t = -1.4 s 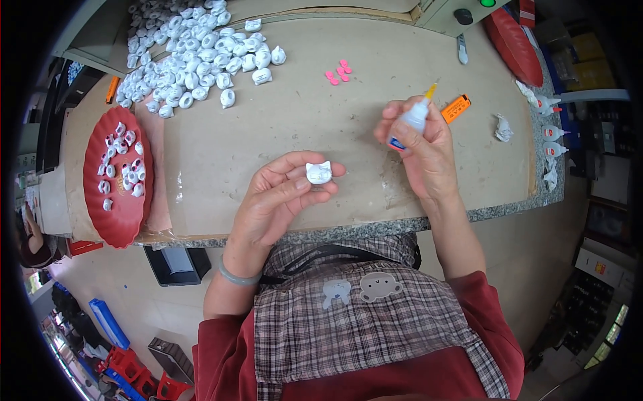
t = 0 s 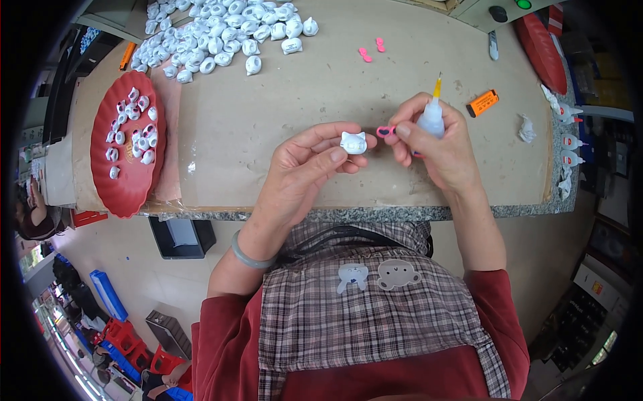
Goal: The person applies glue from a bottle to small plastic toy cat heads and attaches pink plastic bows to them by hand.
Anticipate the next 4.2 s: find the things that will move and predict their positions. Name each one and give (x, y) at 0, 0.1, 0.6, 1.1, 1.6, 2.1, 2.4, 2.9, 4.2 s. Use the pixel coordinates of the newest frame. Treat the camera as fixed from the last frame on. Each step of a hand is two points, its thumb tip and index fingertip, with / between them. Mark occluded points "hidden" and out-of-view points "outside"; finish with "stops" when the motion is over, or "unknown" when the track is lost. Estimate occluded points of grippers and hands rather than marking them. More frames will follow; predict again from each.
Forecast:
glue bottle with yellow nozzle: (431, 119) (426, 134) (409, 104) (313, 101) (399, 95) (399, 138) (394, 139) (389, 150) (393, 157)
white toy cat head: (353, 142) (357, 145) (359, 170) (344, 180) (326, 149) (344, 153) stops
pink plastic bow: (387, 131) (364, 133) (295, 105) (320, 110) (349, 117) (353, 162) (354, 161) (350, 164) (348, 163)
left hand: (342, 148)/(356, 127) (346, 151)/(358, 130) (352, 176)/(365, 155) (334, 186)/(348, 166) (317, 158)/(326, 132) (341, 165)/(346, 137) (343, 167)/(347, 140) (345, 166)/(347, 143) (339, 165)/(342, 139)
right hand: (398, 126)/(396, 120) (392, 142)/(393, 136) (380, 108)/(379, 104) (312, 104)/(300, 101) (361, 123)/(365, 115) (363, 161)/(380, 146) (363, 159)/(378, 141) (354, 161)/(374, 142) (352, 163)/(356, 145)

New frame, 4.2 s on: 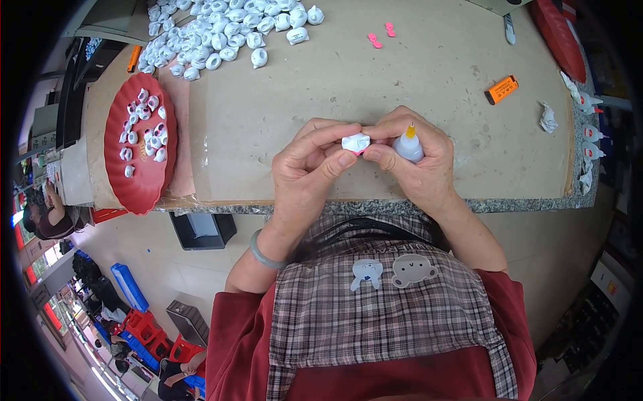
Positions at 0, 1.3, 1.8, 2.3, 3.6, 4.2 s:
glue bottle with yellow nozzle: (408, 146) (421, 137) (420, 141) (422, 128) (442, 130) (436, 136)
white toy cat head: (355, 143) (145, 121) hidden hidden hidden hidden
white toy cat head: (259, 57) (259, 57) (265, 62) (332, 119) (355, 136) (356, 135)
left hand: (352, 156)/(354, 129) (144, 123)/(131, 113) (269, 65)/(264, 51) (316, 121)/(331, 101) (340, 140)/(353, 115) (343, 142)/(354, 117)
right hand: (365, 153)/(370, 135) (387, 140)/(384, 130) (387, 146)/(383, 128) (416, 130)/(413, 103) (461, 131)/(452, 90) (449, 142)/(445, 98)

